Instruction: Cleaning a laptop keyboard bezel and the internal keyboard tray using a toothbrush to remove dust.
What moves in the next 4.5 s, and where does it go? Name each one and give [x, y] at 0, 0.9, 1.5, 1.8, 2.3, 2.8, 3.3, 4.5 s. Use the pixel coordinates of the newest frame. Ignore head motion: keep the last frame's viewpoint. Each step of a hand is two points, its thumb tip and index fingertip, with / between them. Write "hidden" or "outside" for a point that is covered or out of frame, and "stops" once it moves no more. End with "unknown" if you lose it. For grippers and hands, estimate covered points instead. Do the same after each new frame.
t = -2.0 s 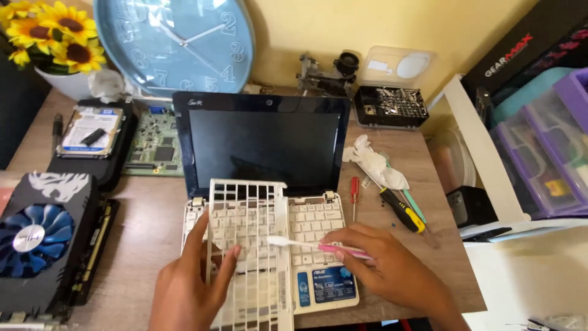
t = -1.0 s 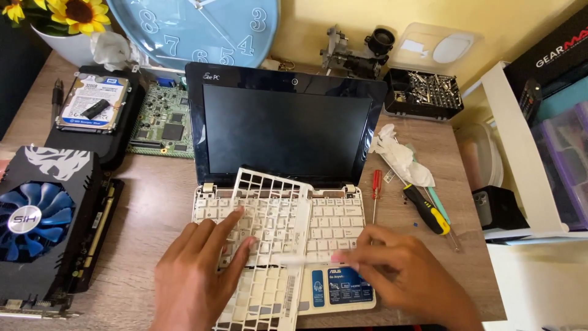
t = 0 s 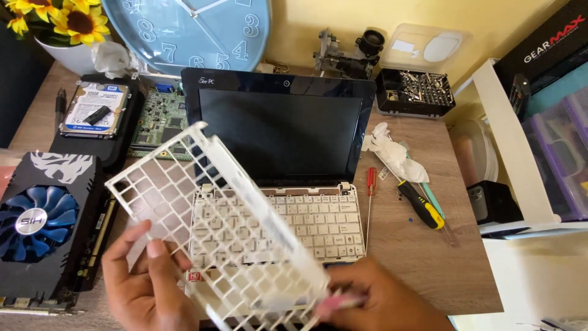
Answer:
white keyboard bezel: [223, 239] [271, 236] [276, 237] [277, 237] [277, 237] [275, 235] [274, 249] [278, 240]
pink and white toothbrush: [322, 303] [362, 214] [377, 254] [380, 260] [390, 265] [381, 269] [377, 250] [248, 236]
left hand: [153, 241]/[147, 225] [269, 275]/[243, 208] [273, 278]/[248, 209] [271, 277]/[247, 208] [270, 276]/[248, 209] [270, 275]/[247, 208] [239, 313]/[212, 198] [233, 290]/[203, 198]
right hand: [315, 319]/[296, 296] [371, 229]/[363, 208] [388, 266]/[369, 252] [397, 271]/[374, 254] [404, 275]/[382, 257] [394, 276]/[374, 260] [397, 262]/[375, 236] [265, 242]/[246, 236]

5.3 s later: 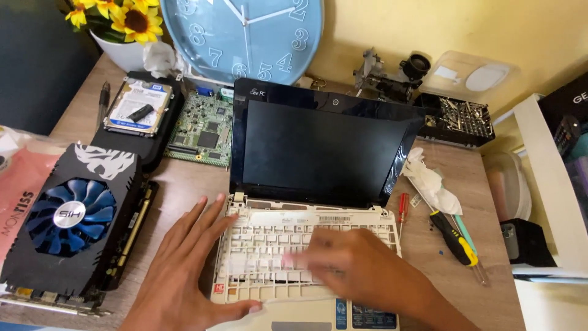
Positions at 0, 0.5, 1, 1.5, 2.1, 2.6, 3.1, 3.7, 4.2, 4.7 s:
pink and white toothbrush: [285, 262] [295, 240] [292, 281] [293, 268] [288, 268] [284, 278] [286, 282] [292, 265] [305, 241] [283, 266]
right hand: [306, 267]/[281, 260] [316, 254]/[294, 237] [312, 285]/[294, 285] [309, 273]/[289, 265] [305, 273]/[286, 268] [302, 281]/[286, 274] [302, 285]/[285, 279] [305, 271]/[291, 262] [318, 250]/[304, 241] [294, 271]/[284, 265]

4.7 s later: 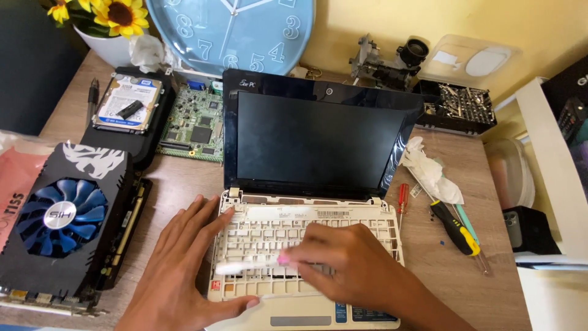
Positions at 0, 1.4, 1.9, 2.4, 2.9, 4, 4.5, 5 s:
pink and white toothbrush: [280, 260] [343, 217] [341, 268] [320, 227] [320, 209] [307, 257] [285, 275] [278, 285]
right hand: [291, 266]/[281, 260] [353, 226]/[347, 215] [357, 278]/[347, 265] [334, 231]/[324, 222] [331, 217]/[322, 206] [325, 261]/[311, 256] [305, 282]/[290, 279] [298, 289]/[288, 287]

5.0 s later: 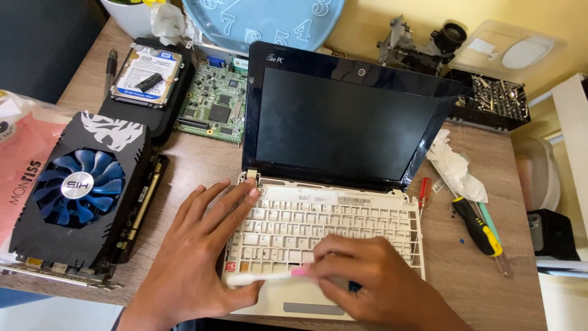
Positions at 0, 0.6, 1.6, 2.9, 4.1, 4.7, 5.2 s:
pink and white toothbrush: [294, 273] [309, 256] [323, 220] [322, 223] [327, 227] [330, 209] [322, 209]
right hand: [313, 278]/[305, 275] [326, 263]/[317, 258] [337, 231]/[328, 218] [340, 238]/[324, 217] [344, 239]/[329, 227] [343, 222]/[336, 204] [337, 223]/[325, 206]

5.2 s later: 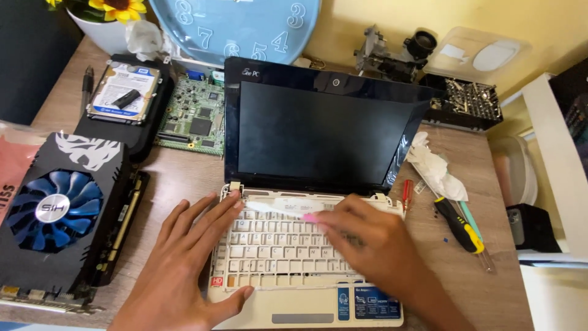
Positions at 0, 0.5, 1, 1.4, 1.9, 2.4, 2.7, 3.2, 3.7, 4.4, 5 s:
pink and white toothbrush: [306, 217] [305, 218] [310, 210] [320, 209] [313, 210] [311, 216] [321, 206] [329, 215] [337, 207] [344, 213] [350, 208]
left hand: [255, 290]/[246, 201] [257, 290]/[219, 180] [254, 290]/[214, 181] [255, 291]/[233, 189] [254, 289]/[244, 199] stops
right hand: [322, 230]/[309, 214] [318, 229]/[308, 214] [326, 220]/[312, 204] [337, 217]/[323, 207] [325, 220]/[317, 215] [325, 225]/[314, 218] [334, 215]/[331, 210] [342, 221]/[333, 218] [356, 213]/[355, 215] [359, 220]/[358, 222] [362, 215]/[364, 218]

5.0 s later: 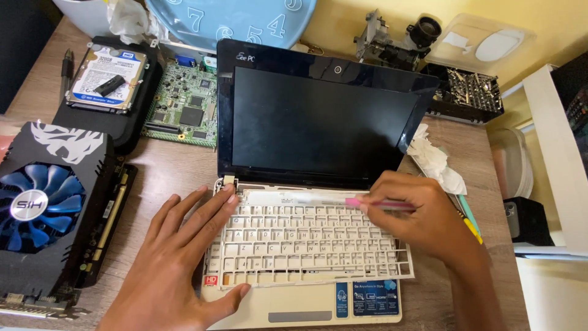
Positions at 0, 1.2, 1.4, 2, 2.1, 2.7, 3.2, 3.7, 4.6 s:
pink and white toothbrush: [348, 201] [354, 209] [354, 202] [359, 197] [358, 204] [362, 197] [366, 199] [370, 202] [377, 200]
right hand: [360, 208]/[363, 211] [359, 214]/[368, 223] [364, 209]/[365, 212] [372, 204]/[364, 199] [369, 210]/[360, 205] [373, 202]/[374, 204] [373, 204]/[380, 212] [378, 208]/[379, 210] [383, 205]/[382, 206]

